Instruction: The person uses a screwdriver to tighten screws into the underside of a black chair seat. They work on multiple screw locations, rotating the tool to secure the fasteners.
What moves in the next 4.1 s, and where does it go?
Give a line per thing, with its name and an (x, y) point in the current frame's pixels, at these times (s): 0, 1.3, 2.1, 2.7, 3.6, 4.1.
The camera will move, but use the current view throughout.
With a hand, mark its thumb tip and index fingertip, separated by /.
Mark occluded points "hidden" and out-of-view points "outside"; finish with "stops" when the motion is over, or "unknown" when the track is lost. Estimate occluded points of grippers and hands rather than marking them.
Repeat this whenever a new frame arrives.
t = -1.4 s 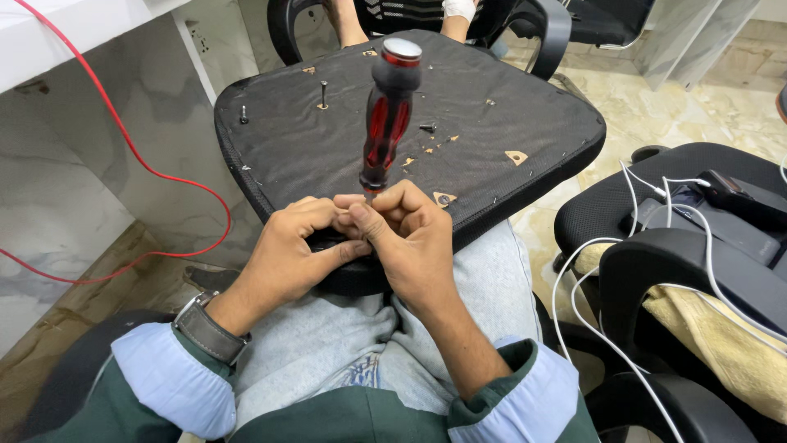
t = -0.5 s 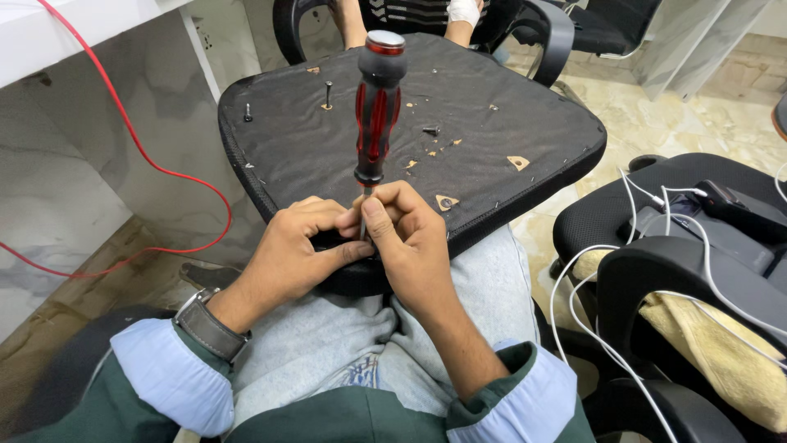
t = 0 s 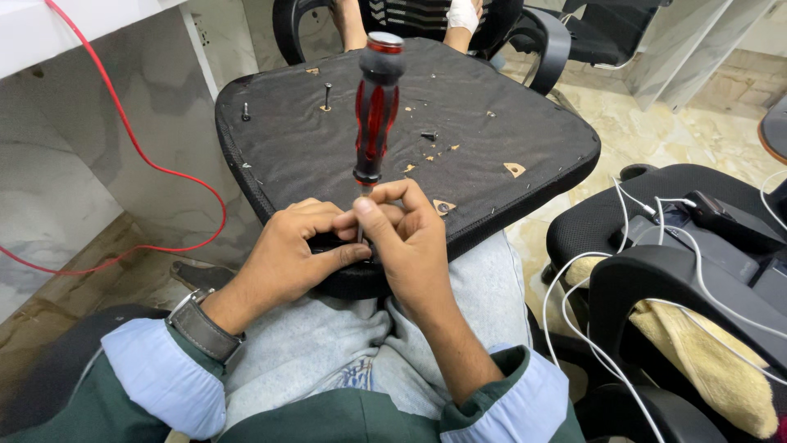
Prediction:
red and black screwdriver: (373, 130) (398, 138) (377, 125) (378, 124) (394, 133) (391, 122)
left hand: (366, 255)/(349, 238) (367, 251)/(362, 226) (366, 251)/(354, 232) stops

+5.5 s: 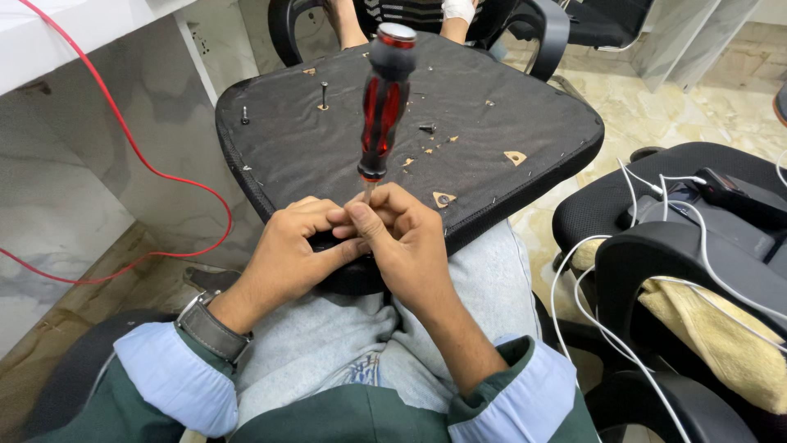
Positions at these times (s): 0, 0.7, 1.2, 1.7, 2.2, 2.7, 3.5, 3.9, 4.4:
red and black screwdriver: (380, 123) (393, 122) (390, 121) (363, 118) (369, 116) (386, 120) (397, 124) (387, 117) (414, 132)
right hand: (359, 205)/(351, 206) (378, 193)/(372, 205) (375, 202)/(371, 209) (356, 212)/(364, 204) (360, 207)/(358, 201) (363, 204)/(354, 211) (359, 208)/(368, 209) (364, 208)/(358, 208) (367, 204)/(364, 216)

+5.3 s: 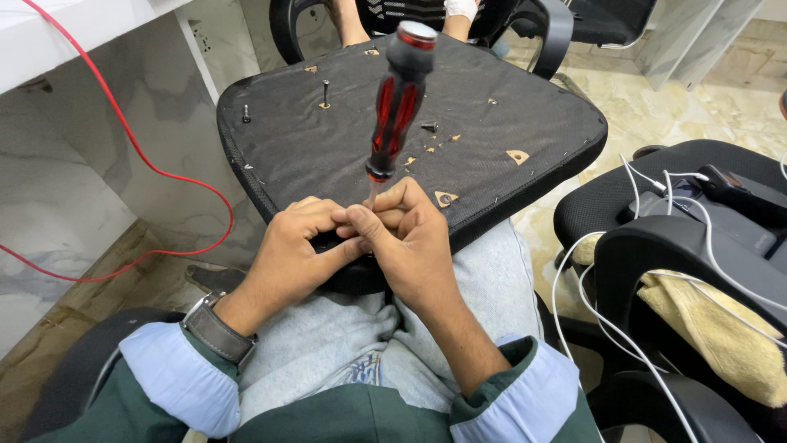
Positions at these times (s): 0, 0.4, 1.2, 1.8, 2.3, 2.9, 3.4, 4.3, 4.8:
red and black screwdriver: (392, 123) (393, 116) (393, 123) (379, 153) (393, 133) (395, 113) (407, 119) (401, 123) (389, 114)
right hand: (360, 209)/(370, 211) (366, 205)/(357, 208) (363, 205)/(368, 209) (356, 219)/(367, 225) (358, 217)/(355, 216) (368, 205)/(353, 201) (366, 206)/(352, 197) (360, 209)/(372, 211) (361, 209)/(361, 205)

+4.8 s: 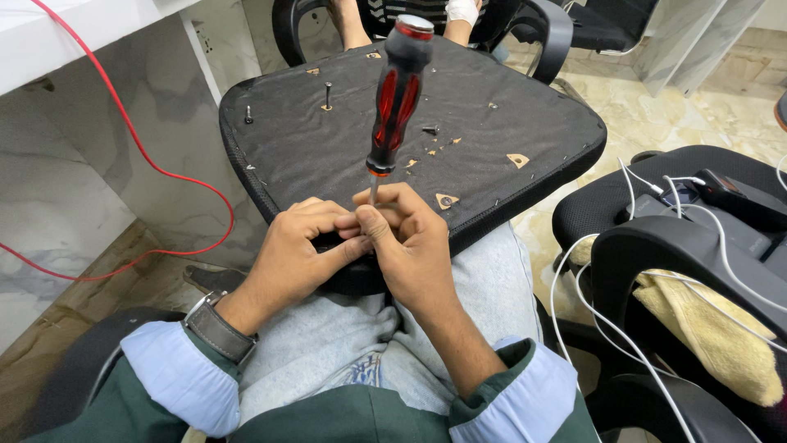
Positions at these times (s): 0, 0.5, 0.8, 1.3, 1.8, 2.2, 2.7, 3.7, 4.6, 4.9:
red and black screwdriver: (393, 116) (400, 113) (409, 122) (383, 116) (400, 118) (378, 111) (378, 121) (371, 113) (346, 124) (343, 116)
right hand: (365, 209)/(364, 206) (370, 205)/(357, 202) (365, 208)/(374, 211) (361, 211)/(360, 209) (362, 209)/(372, 220) (359, 212)/(365, 206) (360, 212)/(362, 217) (360, 212)/(359, 213) (352, 218)/(351, 219) (357, 217)/(362, 215)

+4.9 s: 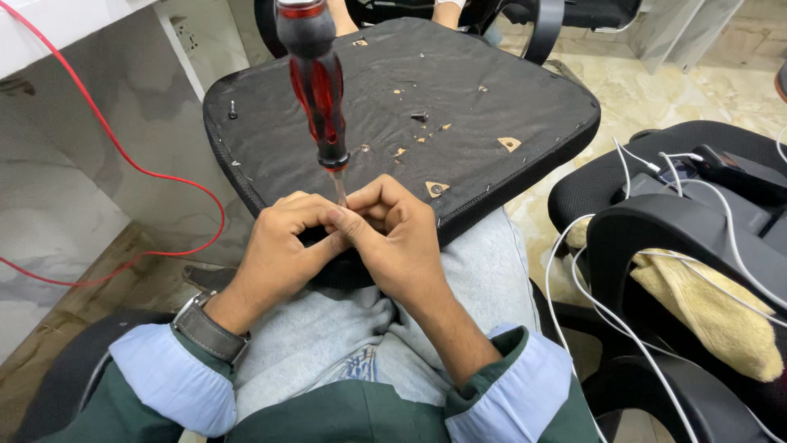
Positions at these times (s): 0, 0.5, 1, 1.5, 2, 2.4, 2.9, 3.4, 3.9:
red and black screwdriver: (322, 106) (377, 109) (376, 99) (360, 100) (381, 103) (368, 99) (401, 105) (390, 110) (358, 99)

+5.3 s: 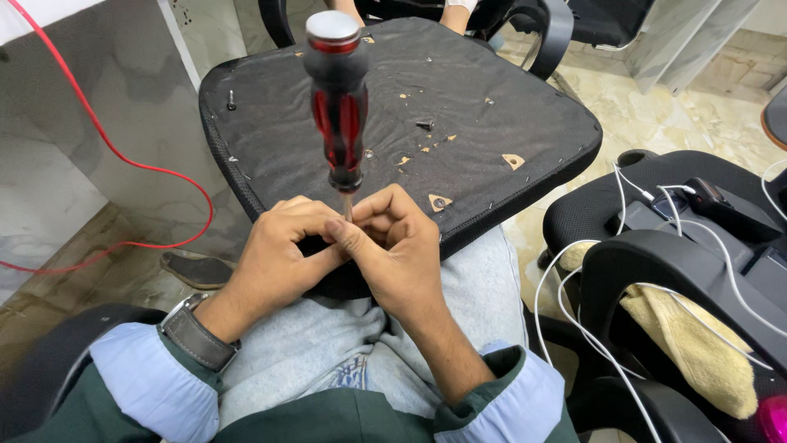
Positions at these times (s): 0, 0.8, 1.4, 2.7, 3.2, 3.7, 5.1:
red and black screwdriver: (341, 126) (352, 110) (327, 104) (379, 115) (355, 111) (357, 108) (373, 112)

